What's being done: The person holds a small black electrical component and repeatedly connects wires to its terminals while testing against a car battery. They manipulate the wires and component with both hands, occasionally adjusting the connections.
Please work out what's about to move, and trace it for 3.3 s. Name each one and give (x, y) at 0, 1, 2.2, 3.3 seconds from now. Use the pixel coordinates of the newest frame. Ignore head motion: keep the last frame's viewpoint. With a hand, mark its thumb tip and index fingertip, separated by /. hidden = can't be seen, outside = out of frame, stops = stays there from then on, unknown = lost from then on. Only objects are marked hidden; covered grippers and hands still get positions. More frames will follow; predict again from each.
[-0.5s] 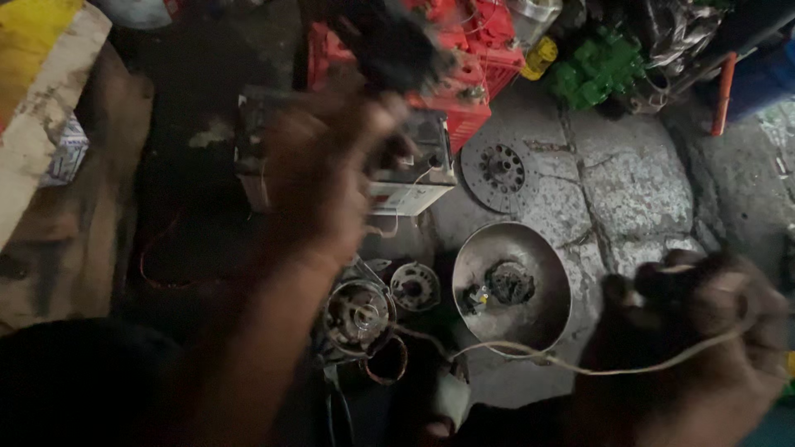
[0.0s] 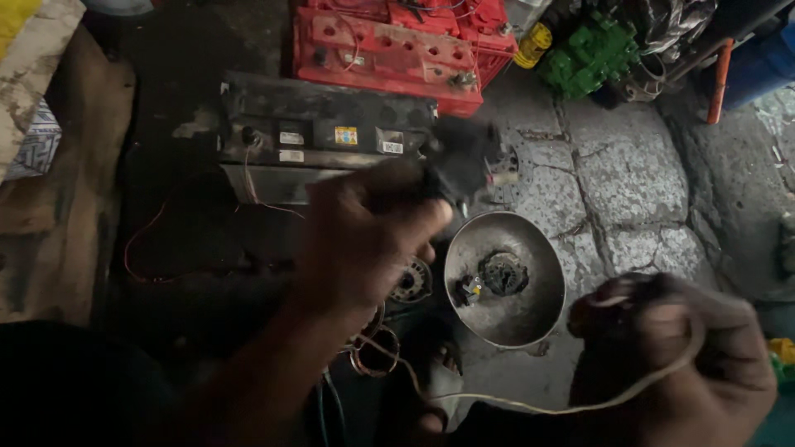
small black electrical component: (463, 161) (490, 219) (485, 260) (485, 268)
white test wire: (559, 411) (492, 376) (501, 343) (508, 366)
left hand: (442, 206)/(450, 201) (459, 264)/(451, 239) (475, 295)/(462, 253) (479, 301)/(467, 251)
right hand: (653, 300)/(661, 303) (537, 277)/(556, 279) (524, 280)/(546, 280) (545, 276)/(571, 272)

